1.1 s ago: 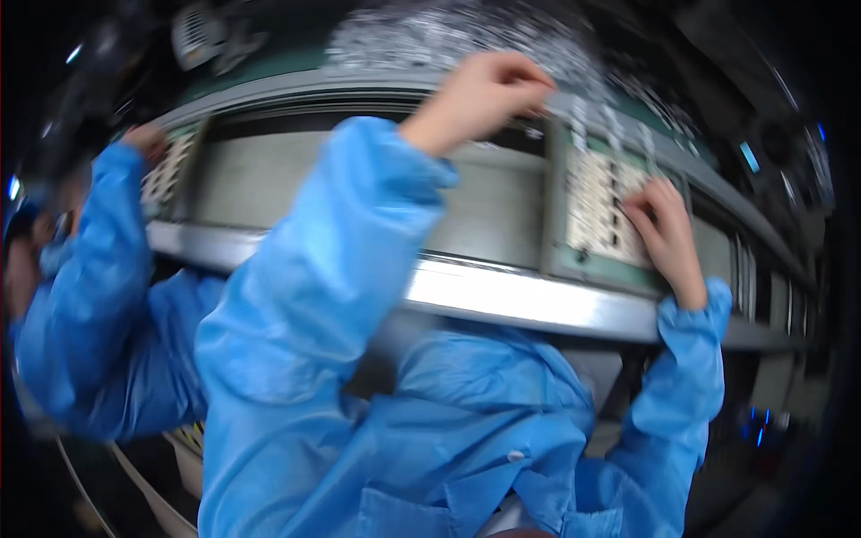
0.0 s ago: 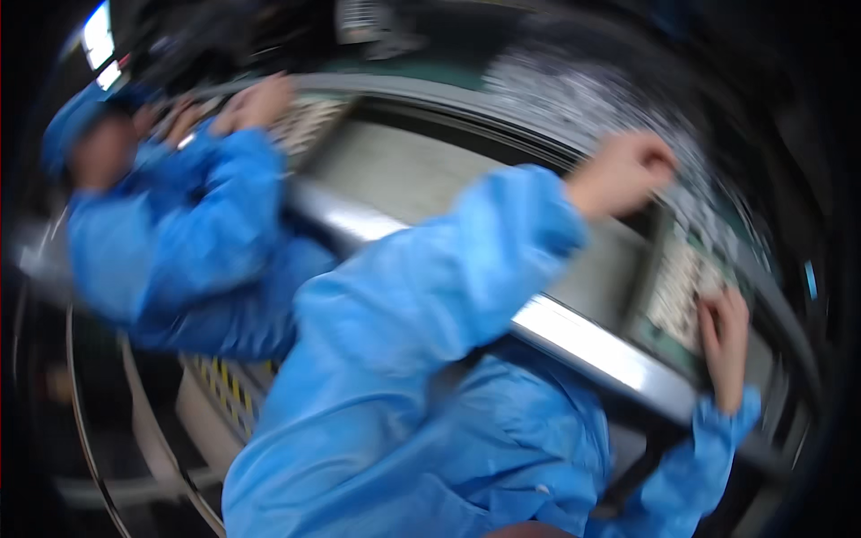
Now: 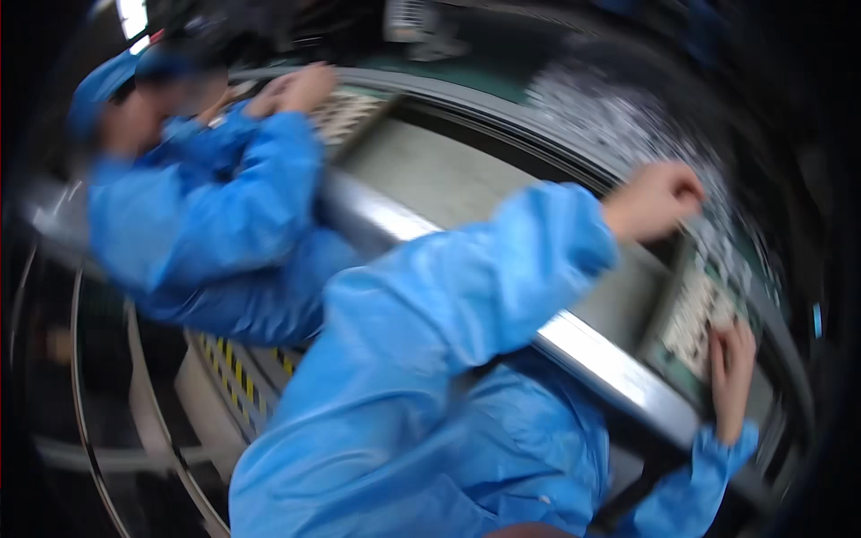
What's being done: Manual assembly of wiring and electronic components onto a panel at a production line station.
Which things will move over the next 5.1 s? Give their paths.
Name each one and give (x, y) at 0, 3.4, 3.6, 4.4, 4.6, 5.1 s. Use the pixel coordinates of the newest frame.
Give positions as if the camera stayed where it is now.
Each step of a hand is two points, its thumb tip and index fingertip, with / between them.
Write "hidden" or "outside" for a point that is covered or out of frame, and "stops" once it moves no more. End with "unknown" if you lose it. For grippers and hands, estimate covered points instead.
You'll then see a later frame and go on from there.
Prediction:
left hand: (691, 205)/(693, 198) (690, 264)/(687, 255) (694, 254)/(707, 247) (683, 238)/(707, 239) (680, 248)/(704, 250) (684, 257)/(706, 255)

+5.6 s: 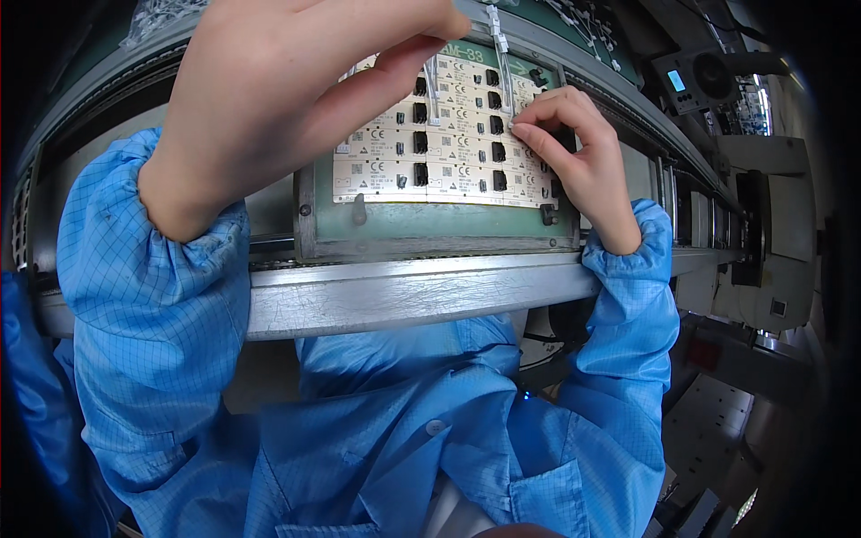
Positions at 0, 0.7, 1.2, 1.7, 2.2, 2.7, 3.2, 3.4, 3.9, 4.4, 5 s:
thin white wire with end connectors: hidden hidden hidden hidden outside (403, 45) (359, 112) (354, 114) (355, 123) (347, 124) (347, 124)
thin white wire with end connectors: hidden hidden hidden hidden hidden (539, 15) hidden hidden hidden (604, 26) (606, 35)
left hand: (394, 56)/(439, 29) (394, 58)/(441, 37) (404, 59)/(444, 35) (391, 36)/(448, 10) outside (348, 118)/(374, 102) (319, 189)/(333, 176) (306, 196)/(321, 182) (309, 197)/(324, 188) (310, 227)/(339, 197) outside
right hand: (523, 128)/(525, 119) (527, 127)/(528, 116) (526, 141)/(529, 132) (536, 153)/(525, 139) (563, 24)/(566, 16) (558, 25)/(551, 2) (542, 15)/(531, 7) (544, 15)/(538, 10) (590, 5)/(591, 3) (626, 31)/(623, 24) (599, 49)/(602, 55)

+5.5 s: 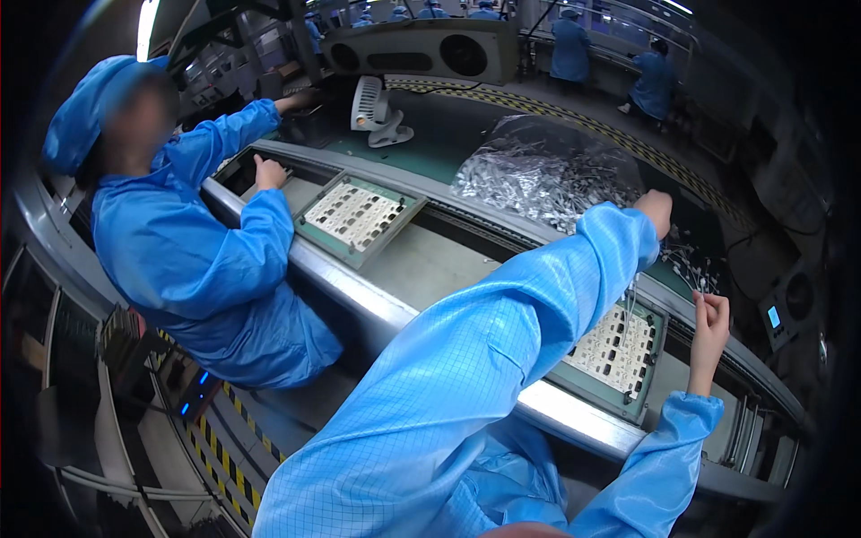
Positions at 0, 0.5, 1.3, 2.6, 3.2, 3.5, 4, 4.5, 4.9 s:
thin white wire with end connectors: (702, 282) (699, 290) (631, 334) hidden hidden hidden hidden hidden hidden
thin white wire with end connectors: hidden hidden (602, 269) hidden hidden hidden (596, 261) (598, 205) (628, 271)
left hand: (656, 219)/(659, 216) (594, 211)/(603, 206) (596, 252)/(603, 241) (606, 298)/(612, 298) (615, 326)/(604, 319) (613, 327)/(603, 321) (588, 306)/(607, 301) (571, 245)/(590, 245) (585, 314)/(604, 314)
right hand: (702, 299)/(703, 300) (700, 306)/(702, 306) (626, 367)/(630, 365) (673, 341)/(669, 324) (704, 282)/(702, 271) (709, 286)/(708, 272) (691, 280)/(692, 279) (703, 264)/(706, 262) (691, 281)/(693, 279)

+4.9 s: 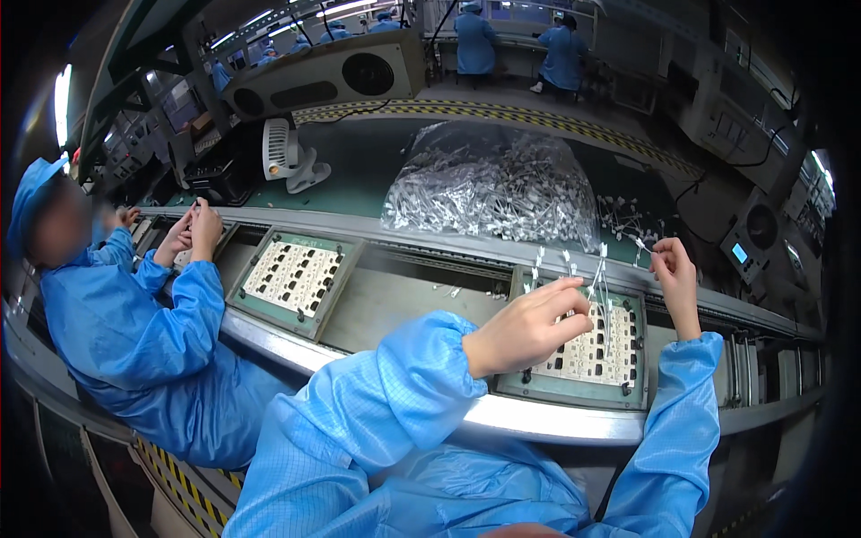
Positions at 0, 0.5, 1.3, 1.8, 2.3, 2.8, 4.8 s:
thin white wire with end connectors: (599, 272) (592, 284) hidden hidden (576, 297) stops
thin white wire with end connectors: (642, 247) (641, 250) hidden hidden (641, 293) (621, 306) (640, 250)
left hand: (563, 327)/(585, 323) (574, 330)/(581, 323) (583, 329)/(589, 326) (588, 324)/(595, 316) (575, 284)/(583, 281) (576, 302)/(579, 302) (569, 316)/(571, 308)
right hand: (655, 254)/(657, 251) (665, 266)/(657, 256) (686, 283)/(671, 271) (689, 294)/(678, 276) (649, 324)/(638, 310) (617, 341)/(616, 324) (642, 290)/(636, 277)

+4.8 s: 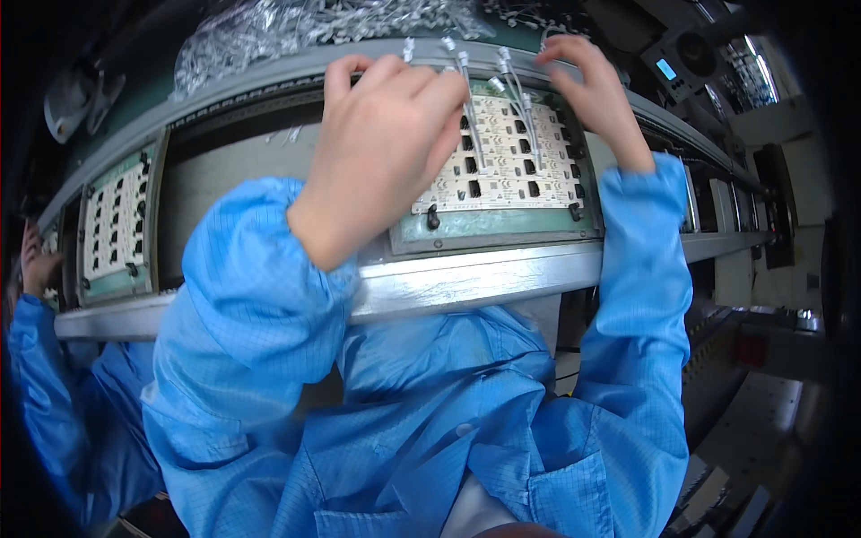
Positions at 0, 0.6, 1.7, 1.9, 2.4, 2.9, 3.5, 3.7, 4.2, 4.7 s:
thin white wire with end connectors: (465, 81) (448, 118) (441, 134) (443, 135) (449, 129) (445, 131) (451, 142) (457, 138) hidden hidden
thin white wire with end connectors: (545, 38) hidden hidden hidden hidden hidden hidden hidden (537, 145) (536, 145)
left hand: (455, 121)/(456, 108) (472, 174)/(470, 170) (464, 188)/(459, 182) (465, 188)/(462, 185) (468, 201)/(471, 186) (464, 186)/(467, 181) (476, 209)/(472, 203) (472, 198)/(466, 190) (506, 143)/(503, 131) (496, 146)/(486, 136)
right hand: (555, 85)/(543, 69) (539, 44)/(537, 42) (556, 21)/(547, 20) (554, 20)/(547, 15) (557, 17)/(553, 17) (556, 24)/(551, 25) (576, 27)/(570, 26) (568, 93)/(565, 91) (556, 189)/(559, 181) (557, 194)/(561, 190)

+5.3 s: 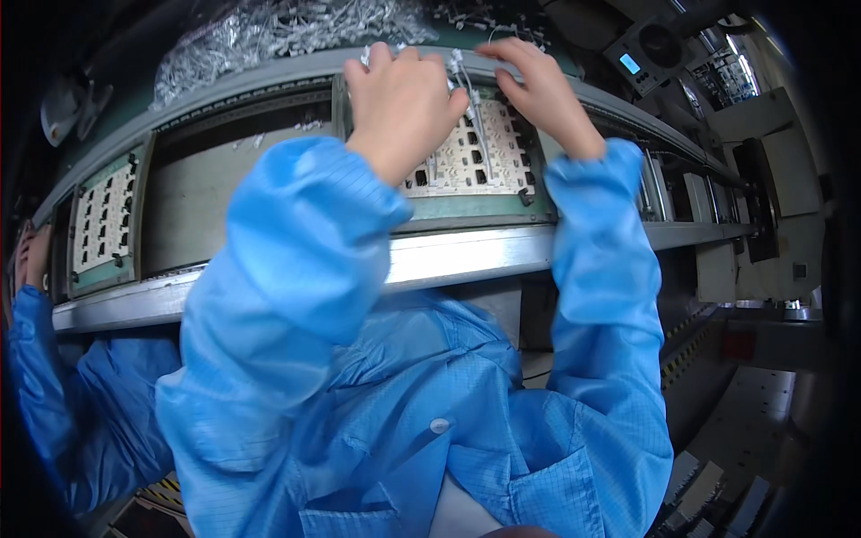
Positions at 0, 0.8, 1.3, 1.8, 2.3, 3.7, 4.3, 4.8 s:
left hand: (447, 93)/(429, 76) (468, 80)/(480, 77) (463, 86)/(472, 84) (403, 52)/(364, 51) (422, 71)/(426, 72) (423, 74)/(435, 76) (356, 66)/(339, 63) (346, 71)/(347, 65)
right hand: (501, 68)/(481, 48) (491, 80)/(497, 75) (498, 84)/(492, 75) (505, 63)/(498, 58) (515, 79)/(513, 71) (490, 73)/(498, 69) (502, 78)/(508, 74) (509, 65)/(513, 59)

